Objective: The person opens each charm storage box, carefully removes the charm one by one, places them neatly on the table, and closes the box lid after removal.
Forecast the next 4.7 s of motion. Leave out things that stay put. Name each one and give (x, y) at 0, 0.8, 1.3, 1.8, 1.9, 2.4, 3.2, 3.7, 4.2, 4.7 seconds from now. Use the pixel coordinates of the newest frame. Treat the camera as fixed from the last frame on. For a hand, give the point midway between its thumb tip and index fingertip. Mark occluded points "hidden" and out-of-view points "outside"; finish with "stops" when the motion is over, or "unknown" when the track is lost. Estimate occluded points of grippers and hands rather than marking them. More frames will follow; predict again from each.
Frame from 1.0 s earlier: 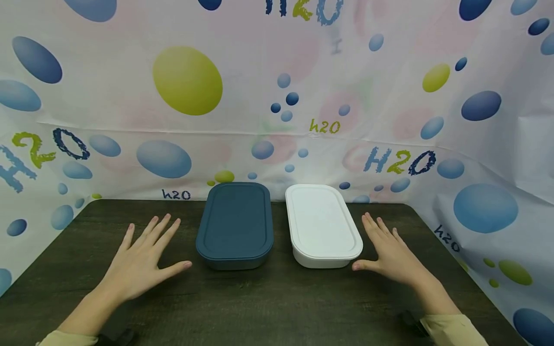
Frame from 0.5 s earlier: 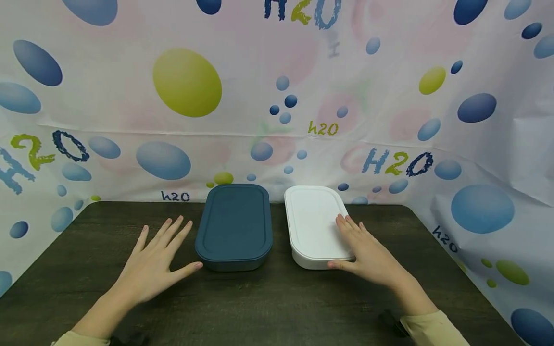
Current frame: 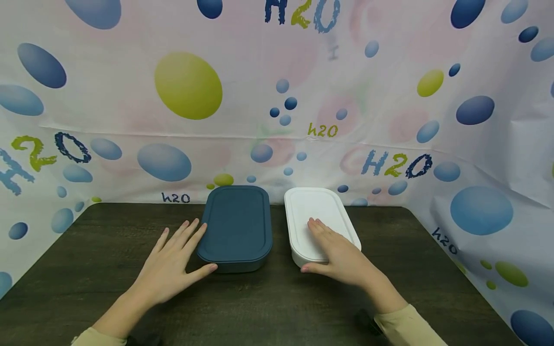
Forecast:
dark blue box lid: (236, 223) (236, 223) (237, 223) (239, 224) (239, 224) (241, 225) (239, 219) (231, 209) (226, 207) (210, 216)
right hand: (305, 246) (264, 249) (261, 246) (263, 246) (263, 246) (265, 247) (266, 241) (264, 222) (261, 217) (245, 223)

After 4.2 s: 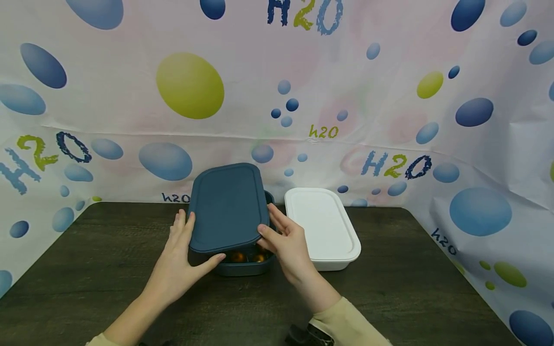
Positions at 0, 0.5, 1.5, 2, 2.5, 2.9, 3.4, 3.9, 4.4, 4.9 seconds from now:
dark blue box lid: (229, 207) (213, 215) (176, 197) (167, 198) (138, 210) (131, 215) (121, 235) (123, 251) (114, 250) (105, 246)
left hand: (205, 232) (226, 243) (173, 225) (149, 227) (103, 235) (103, 239) (147, 282) (140, 298) (129, 297) (118, 290)
right hand: (263, 216) (247, 222) (190, 248) (151, 254) (165, 256) (163, 255) (159, 261) (152, 269) (142, 274) (131, 270)

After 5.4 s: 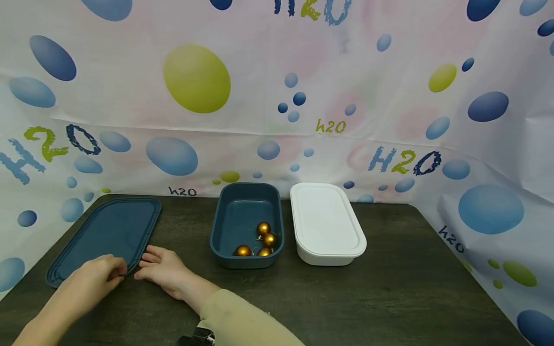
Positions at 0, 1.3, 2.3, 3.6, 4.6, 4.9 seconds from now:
left hand: (124, 279) (207, 255) (284, 255) (311, 243) (309, 239) unknown
right hand: (138, 261) (210, 253) (292, 233) (350, 214) unknown

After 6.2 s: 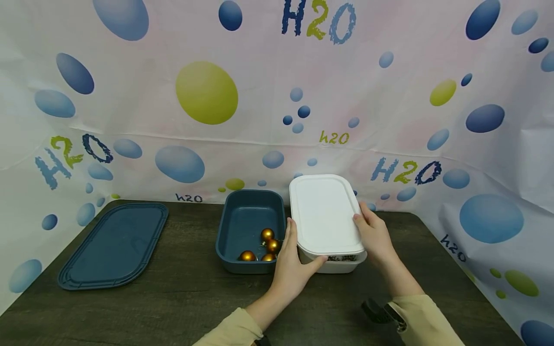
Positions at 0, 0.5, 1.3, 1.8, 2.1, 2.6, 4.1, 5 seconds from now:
white box lid: (326, 214) (323, 208) (302, 215) (303, 212) (304, 203) (301, 200) (283, 196) (248, 220)
left hand: (309, 237) (304, 233) (319, 243) (318, 239) (308, 237) (302, 238) (259, 229) (212, 249)
right hand: (359, 206) (357, 199) (334, 204) (338, 200) (310, 220) (289, 235) (307, 223) (285, 236)

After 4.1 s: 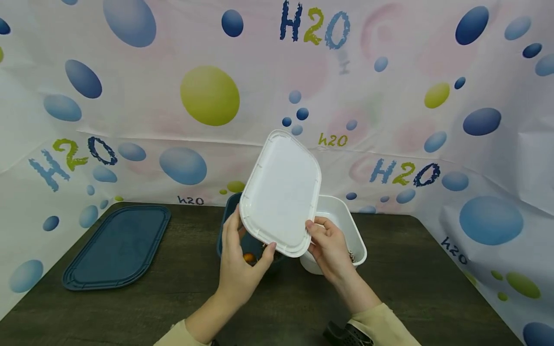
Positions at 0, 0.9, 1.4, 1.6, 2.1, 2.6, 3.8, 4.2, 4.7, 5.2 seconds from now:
white box lid: (281, 193) (248, 218) (226, 228) (213, 228) (193, 233) (187, 239) (182, 250) (178, 252) (181, 252) (183, 253)
left hand: (258, 225) (213, 246) (190, 256) (177, 255) (155, 258) (151, 265) (146, 280) (142, 280) (148, 283) (150, 284)
right hand: (306, 222) (284, 235) (266, 238) (255, 237) (226, 245) (215, 243) (207, 267) (205, 277) (212, 285) (212, 294)

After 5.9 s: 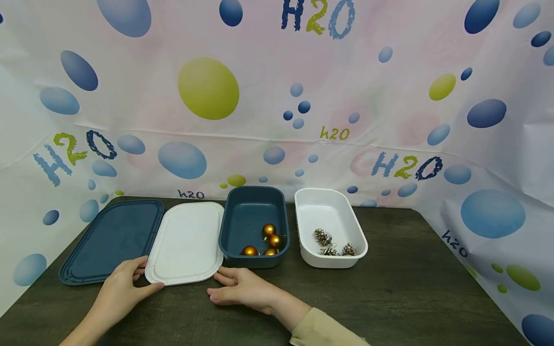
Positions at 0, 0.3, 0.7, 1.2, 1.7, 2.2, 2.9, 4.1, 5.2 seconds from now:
gold ball ornament: (249, 252) (249, 252) (249, 252) (249, 252) (247, 250) (247, 239) (235, 278) (231, 289) (242, 285)
left hand: (154, 273) (153, 268) (189, 241) (224, 238) stops
right hand: (213, 283) (212, 284) (214, 273) (245, 243) (246, 251) (246, 240) (236, 280) (230, 282) (262, 252)

